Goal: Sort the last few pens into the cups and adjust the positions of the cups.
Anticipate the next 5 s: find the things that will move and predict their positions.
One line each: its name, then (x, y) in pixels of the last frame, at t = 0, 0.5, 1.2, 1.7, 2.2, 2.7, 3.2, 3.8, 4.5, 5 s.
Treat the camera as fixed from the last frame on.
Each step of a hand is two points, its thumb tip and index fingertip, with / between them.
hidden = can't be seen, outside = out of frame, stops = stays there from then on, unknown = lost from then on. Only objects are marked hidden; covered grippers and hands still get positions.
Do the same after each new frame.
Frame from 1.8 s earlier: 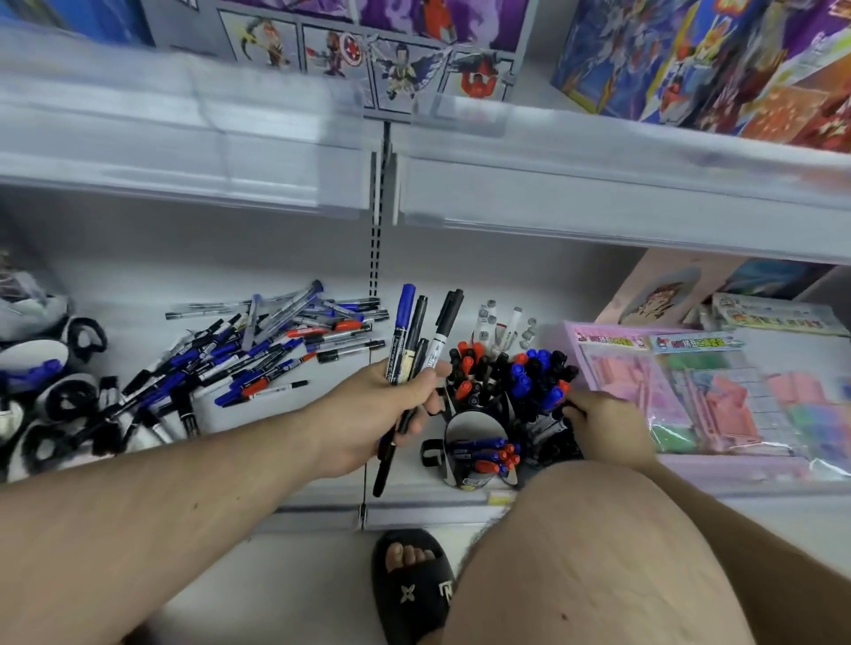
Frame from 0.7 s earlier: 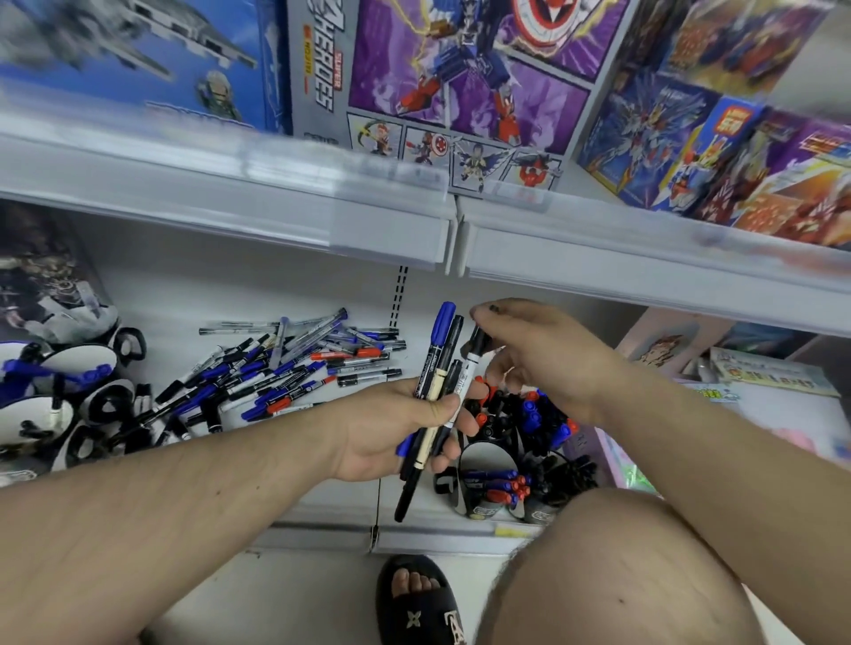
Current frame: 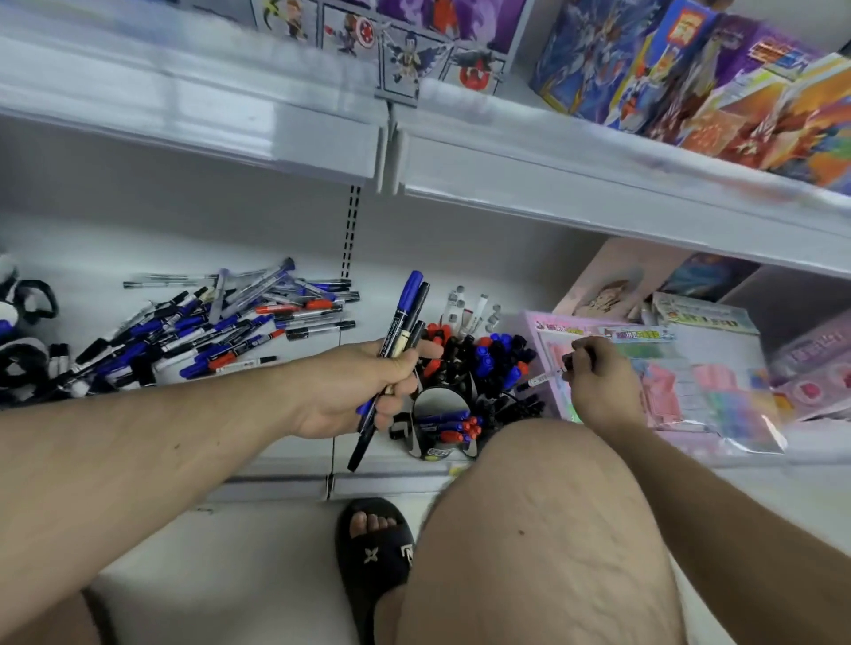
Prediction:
blue marker: (391, 343) (386, 333) (390, 349) (465, 383) (447, 398) (421, 420) hidden hidden hidden hidden
cream and black pen: (400, 346) (395, 341) (405, 360) (344, 352) (309, 352) (291, 342) (143, 378) outside outside outside
cream and black pen: (383, 399) (389, 390) (373, 408) (331, 399) (299, 402) (273, 392) (93, 436) outside hidden hidden
thick black marker: hidden hidden hidden hidden hidden hidden hidden (85, 411) (85, 411) (123, 383)
left hand: (416, 356)/(443, 358) (416, 361)/(445, 347) (414, 380)/(442, 379) (351, 379)/(378, 373) (323, 375)/(347, 362) (292, 378)/(318, 368) (114, 418)/(142, 434) outside outside (47, 445)/(52, 431)
right hand: (579, 353)/(567, 351) (497, 398)/(507, 373) (409, 290)/(406, 293) (482, 364)/(477, 352) (443, 392)/(443, 392) (295, 254)/(298, 297) (135, 328)/(130, 321) outside outside (79, 428)/(166, 373)

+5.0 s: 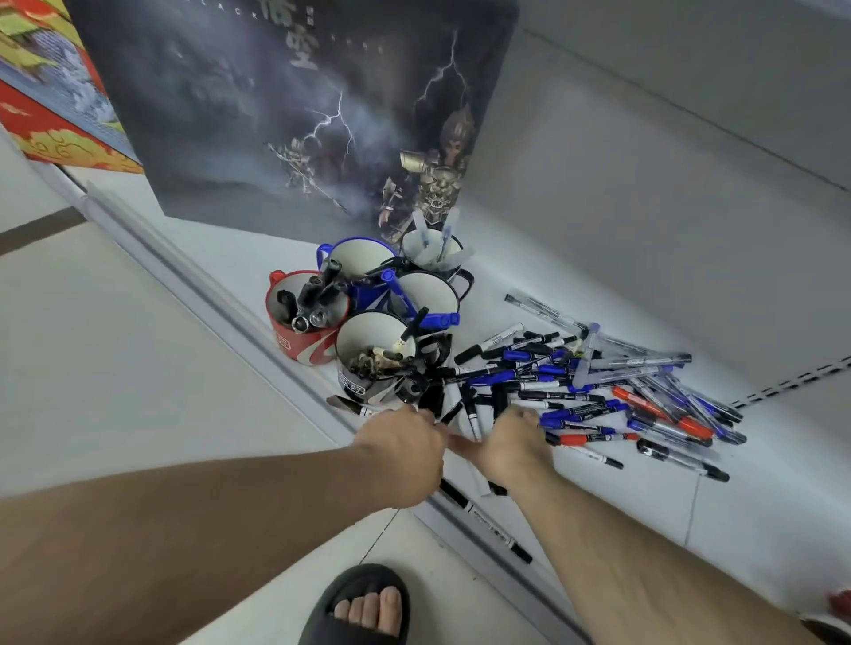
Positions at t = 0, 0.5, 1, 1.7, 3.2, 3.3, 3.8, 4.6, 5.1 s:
thick white marker: (480, 468) (527, 456) (490, 507) (681, 562) (749, 616) (763, 632) outside outside outside
thick black marker: (500, 419) (543, 451) (495, 493) (664, 507) (714, 550) (732, 562) outside outside outside
pair of white markers with black caps: hidden hidden hidden (614, 495) (666, 529) (681, 538) outside outside outside
slim black pen: hidden hidden hidden (518, 395) (654, 484) (673, 502) outside outside outside
white pen with black grip: hidden hidden hidden (553, 460) hidden hidden hidden outside outside
left hand: (434, 452)/(432, 430) (419, 424)/(435, 410) (466, 414)/(485, 395) (542, 402)/(560, 402) (682, 524)/(684, 544) (716, 565)/(712, 570) outside outside outside
right hand: (442, 432)/(513, 412) (529, 486)/(537, 472) (483, 536)/(503, 516) (590, 508)/(593, 506) (656, 513)/(635, 507) (681, 521)/(651, 514) outside outside outside

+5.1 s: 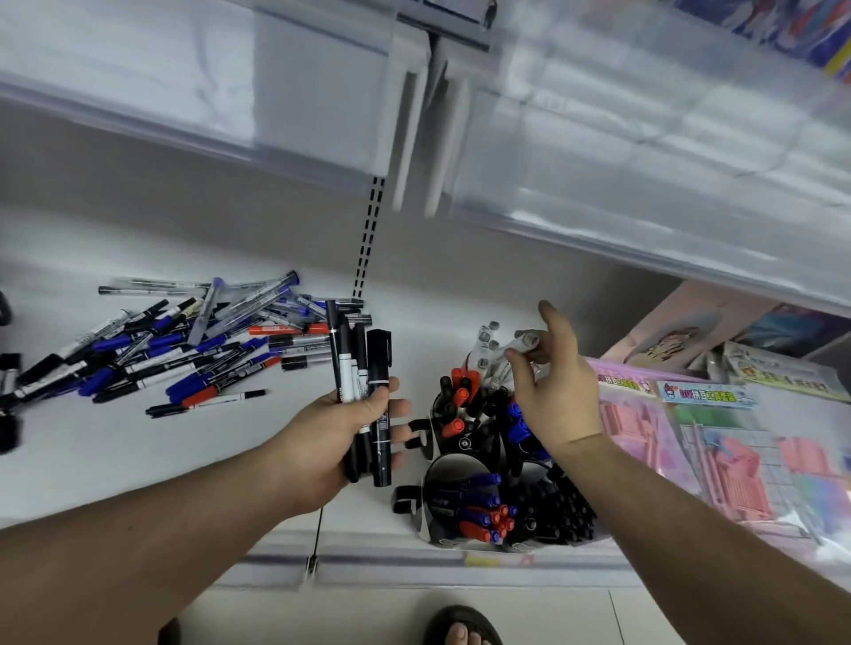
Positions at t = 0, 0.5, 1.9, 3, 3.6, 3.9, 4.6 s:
thick black marker: (380, 407) (398, 413) (623, 400) (554, 409) (540, 406) (540, 402) hidden
pair of white markers with black caps: (359, 392) (377, 395) (452, 420) (453, 420) (445, 414) (435, 410) (448, 421)
slim black pen: (336, 366) (354, 368) (439, 401) (443, 404) (436, 397) (424, 393) (440, 399)
white pen with black grip: (348, 383) (366, 388) (460, 426) (464, 426) (456, 421) (446, 418) (460, 426)
left hand: (388, 392)/(405, 388) (406, 399)/(423, 394) (481, 443)/(493, 444) (478, 434)/(492, 436) (471, 431)/(485, 431) (459, 427)/(473, 426) (472, 444)/(492, 438)
right hand: (510, 352)/(538, 304) (542, 335)/(551, 316) (666, 372)/(684, 355) (560, 400)/(562, 378) (557, 420)/(556, 406) (538, 404)/(547, 412) (536, 378)/(531, 370)

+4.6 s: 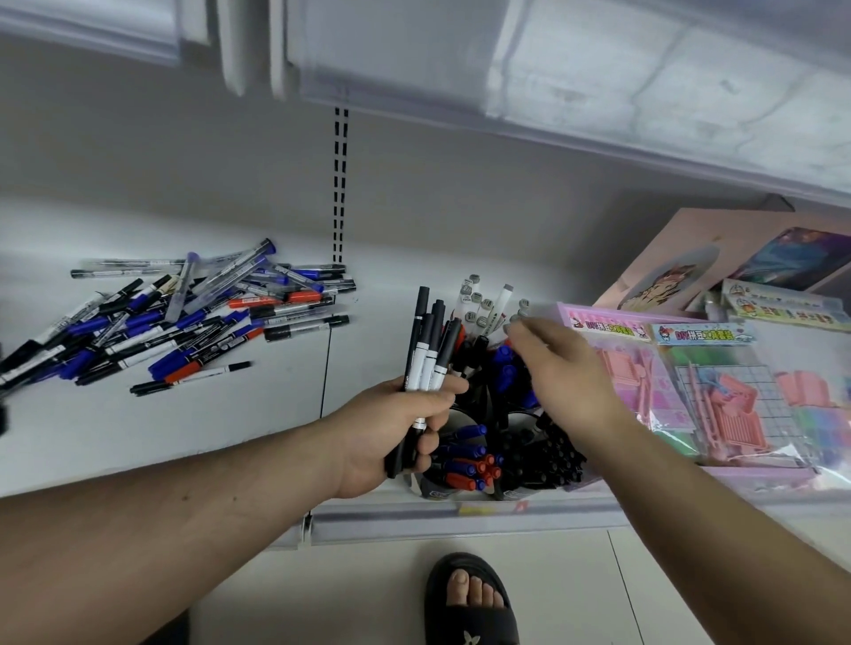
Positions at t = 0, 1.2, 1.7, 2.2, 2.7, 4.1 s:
pair of white markers with black caps: (423, 375) (600, 370) (557, 413) hidden hidden hidden
slim black pen: (414, 354) (402, 366) (427, 367) (426, 367) (410, 344) (466, 366)
white pen with black grip: (436, 379) (406, 382) (440, 385) (444, 401) (435, 356) (476, 382)
left hand: (449, 396)/(469, 389) (434, 392)/(436, 408) (449, 389)/(462, 407) (447, 398)/(475, 397) (437, 354)/(465, 359) (444, 384)/(438, 358)
right hand: (512, 324)/(510, 319) (638, 343)/(630, 339) (564, 417)/(550, 400) (529, 433)/(542, 404) (454, 406)/(439, 421) (542, 366)/(528, 349)

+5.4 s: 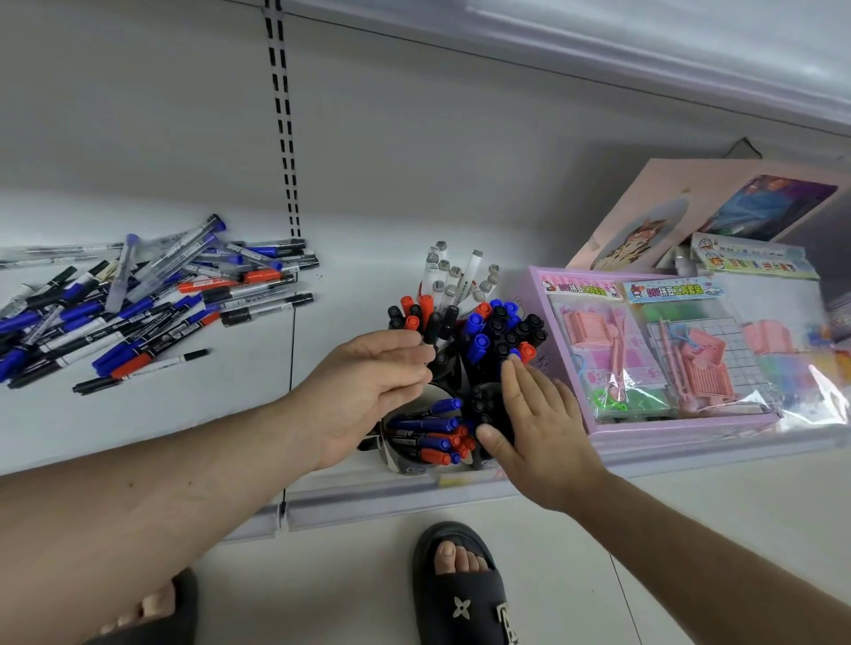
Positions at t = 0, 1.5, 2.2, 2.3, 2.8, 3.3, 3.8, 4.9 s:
red pen: (213, 283) (213, 283) (213, 283) (213, 283) (220, 333) (179, 364) (179, 326) (44, 366)
clear-cased pens: hidden hidden hidden hidden (213, 297) (190, 359) (144, 340) outside
silver and black markers: hidden hidden hidden hidden hidden (235, 447) (122, 414) outside
left hand: (420, 374)/(424, 340) (188, 385)/(194, 340) outside (7, 413)/(8, 379) (34, 434)/(33, 404) (89, 455)/(96, 438) (108, 406)/(118, 404) (26, 359)/(43, 377)
right hand: (480, 418)/(506, 361) (251, 370)/(233, 270) (248, 335)/(227, 253) (251, 331)/(237, 241) (237, 370)/(243, 305) (178, 423)/(209, 377) (112, 387)/(129, 387) outside/(7, 428)

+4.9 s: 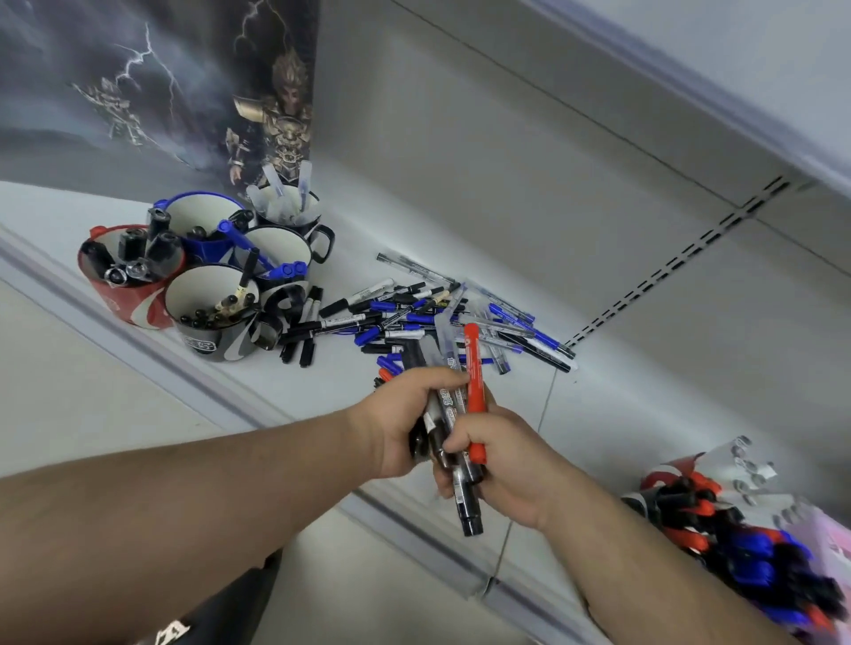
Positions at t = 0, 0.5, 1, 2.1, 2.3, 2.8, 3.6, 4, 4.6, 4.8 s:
red pen: (475, 392) (737, 436) (810, 516) (730, 527) (685, 524) hidden hidden hidden hidden hidden
clear-cased pens: (449, 379) (548, 420) (639, 491) (640, 490) (636, 491) (676, 525) (533, 439) (417, 291) (310, 168) (280, 170)
silver and black markers: (432, 419) (522, 422) (608, 494) (610, 491) (605, 491) (620, 510) (464, 437) (297, 304) (197, 272) (170, 261)
left hand: (471, 383)/(480, 405) (576, 400)/(573, 407) (664, 488)/(658, 487) (662, 487)/(664, 489) (657, 490)/(658, 491) (687, 534)/(701, 499) (522, 475)/(523, 420) (341, 302)/(343, 262) (229, 251)/(202, 214) (203, 237)/(173, 202)
right hand: (446, 452)/(434, 422) (676, 467)/(674, 475) outside (775, 531)/(785, 519) (715, 526)/(713, 511) (722, 458)/(726, 422) (546, 378)/(552, 331) (458, 245)/(458, 235) (330, 144)/(334, 129) (304, 144)/(302, 132)

